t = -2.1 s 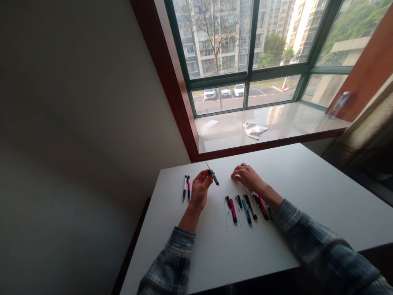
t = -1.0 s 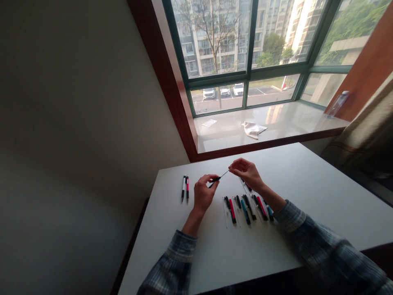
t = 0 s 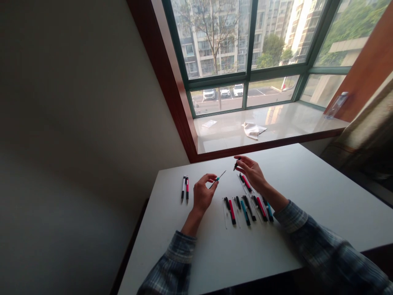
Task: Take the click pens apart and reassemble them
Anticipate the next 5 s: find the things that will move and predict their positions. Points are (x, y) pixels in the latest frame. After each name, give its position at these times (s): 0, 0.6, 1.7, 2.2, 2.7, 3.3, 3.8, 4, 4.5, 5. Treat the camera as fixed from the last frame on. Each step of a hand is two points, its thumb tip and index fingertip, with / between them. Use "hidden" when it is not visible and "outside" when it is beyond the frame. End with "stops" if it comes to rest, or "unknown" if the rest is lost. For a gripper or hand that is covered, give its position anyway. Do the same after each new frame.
right hand: (238, 161)/(235, 157) (233, 168)/(231, 159) (227, 175)/(230, 179) (228, 175)/(230, 179) (228, 179)/(229, 178) (229, 178)/(231, 179) (230, 179)/(230, 180) (230, 179)/(230, 180) (230, 178)/(232, 180) (231, 181)/(227, 180)

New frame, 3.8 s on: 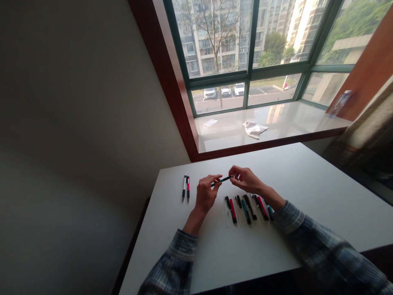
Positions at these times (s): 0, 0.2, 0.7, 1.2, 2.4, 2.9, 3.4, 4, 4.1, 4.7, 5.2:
teal click pen with black grip: (221, 180) (221, 180) (221, 181) (221, 180) hidden hidden hidden (193, 185) stops
black pen cap with clip: (242, 176) (242, 176) (242, 176) (242, 176) (242, 176) (242, 176) (243, 176) (228, 180) (226, 179) (223, 180) (223, 181)
left hand: (221, 183)/(224, 176) (221, 182)/(224, 176) (221, 182)/(225, 177) (220, 182)/(224, 177) (188, 176)/(193, 169) (201, 177)/(207, 171) (203, 177)/(209, 172) (231, 183)/(226, 174) (229, 182)/(225, 175) (224, 182)/(225, 179) (225, 182)/(226, 180)
right hand: (230, 179)/(230, 179) (230, 179)/(230, 179) (230, 178)/(232, 179) (231, 181)/(227, 180) (213, 187)/(208, 186) (248, 181)/(239, 171) (246, 182)/(238, 173) (228, 190)/(220, 180) (230, 189)/(223, 176) (241, 170)/(240, 170) (231, 180)/(228, 177)

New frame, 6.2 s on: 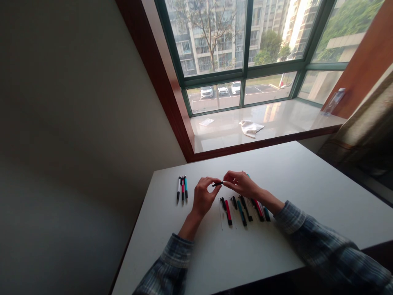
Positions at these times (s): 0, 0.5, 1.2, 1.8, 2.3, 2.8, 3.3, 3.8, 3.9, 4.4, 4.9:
red click pen with black grip: (242, 181) (242, 181) (242, 181) (226, 182) (217, 186) (217, 187) (220, 189) (222, 190) (221, 190) (218, 186) (221, 190)
black pen cap with clip: (218, 184) (218, 184) (215, 178) (211, 176) (212, 176) (212, 177) (217, 179) (221, 181) (219, 180) (215, 178) (220, 181)
thin ink refill: (237, 184) (237, 184) (237, 184) (237, 184) (237, 184) (237, 184) (237, 184) (237, 184) (237, 184) (228, 185) (229, 168)
left hand: (221, 185)/(222, 183) (222, 186)/(222, 183) (217, 180)/(216, 175) (215, 178)/(212, 175) (217, 180)/(213, 176) (217, 180)/(214, 177) (222, 183)/(219, 179) (225, 186)/(223, 180) (224, 185)/(221, 179) (220, 182)/(217, 177) (225, 186)/(222, 180)
right hand: (224, 183)/(225, 184) (224, 184)/(226, 185) (241, 184)/(232, 169) (231, 192)/(220, 169) (229, 189)/(222, 172) (236, 178)/(236, 178) (228, 175)/(224, 172) (226, 181)/(221, 174) (228, 174)/(225, 171) (233, 182)/(234, 185) (230, 169)/(230, 168)

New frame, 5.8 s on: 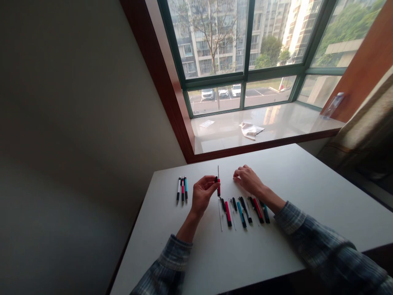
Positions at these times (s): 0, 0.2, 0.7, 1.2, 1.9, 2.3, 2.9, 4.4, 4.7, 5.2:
black pen cap with clip: (216, 179) (217, 181) (218, 184) (220, 184) (233, 166) (234, 169) (231, 174) hidden hidden hidden
thin ink refill: (218, 171) (220, 173) (225, 177) (225, 179) (220, 176) (221, 178) (220, 179) hidden hidden hidden
right hand: (232, 177)/(233, 180) (232, 171)/(230, 170) (233, 170)/(234, 166) (225, 186)/(222, 175) (233, 168)/(228, 163) (232, 174)/(230, 166) (232, 179)/(225, 174) (226, 184)/(226, 183) (225, 186)/(226, 184) (226, 187)/(227, 185)

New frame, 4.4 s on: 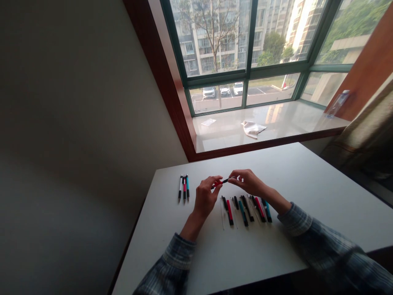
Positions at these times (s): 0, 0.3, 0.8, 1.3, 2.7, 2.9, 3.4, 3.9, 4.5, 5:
red click pen with black grip: (220, 184) (220, 184) (220, 184) (220, 185) (221, 185) (220, 182) (222, 175) (221, 175) (213, 180) (192, 189)
left hand: (221, 185)/(223, 178) (222, 185)/(223, 177) (223, 185)/(224, 177) (224, 185)/(225, 177) (225, 187)/(228, 179) (219, 180)/(215, 168) (218, 179)/(220, 178) (217, 179)/(219, 176) (185, 172)/(189, 169) (167, 175)/(175, 172)
right hand: (229, 182)/(229, 181) (227, 184)/(229, 183) (228, 186)/(230, 184) (228, 183)/(229, 182) (228, 180)/(233, 184) (228, 178)/(231, 182) (232, 171)/(232, 171) (236, 167)/(233, 166) (222, 190)/(222, 186) (193, 206)/(191, 202)

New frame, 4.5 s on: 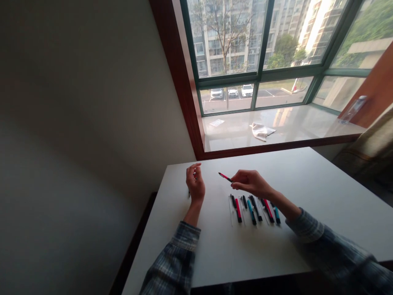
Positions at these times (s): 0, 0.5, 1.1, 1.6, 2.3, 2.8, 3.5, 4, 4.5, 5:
red click pen with black grip: (225, 177) (203, 185) (204, 183) (204, 183) (203, 184) (204, 187) (203, 183) stops
black pen cap with clip: hidden (255, 176) (255, 176) (255, 176) (255, 176) (255, 176) (238, 182) (226, 176) (230, 180) (234, 181)
white click pen with black grip: (193, 183) (193, 183) (193, 183) (193, 183) (192, 177) (191, 172) (193, 183) stops
left hand: (198, 168)/(201, 166) (181, 169)/(188, 168) (189, 170)/(194, 169) (214, 179)/(218, 178) (202, 181)/(203, 171) (201, 181)/(206, 173) (240, 184)/(236, 175) (228, 179)/(228, 178) (231, 182)/(232, 180) (235, 183)/(236, 180)
right hand: (234, 187)/(233, 183) (203, 200)/(202, 197) (235, 176)/(234, 173) (261, 180)/(255, 173) (260, 182)/(253, 174) (260, 182)/(252, 174) (240, 190)/(235, 179) (259, 179)/(258, 176) (254, 170)/(253, 170) (242, 180)/(239, 177)

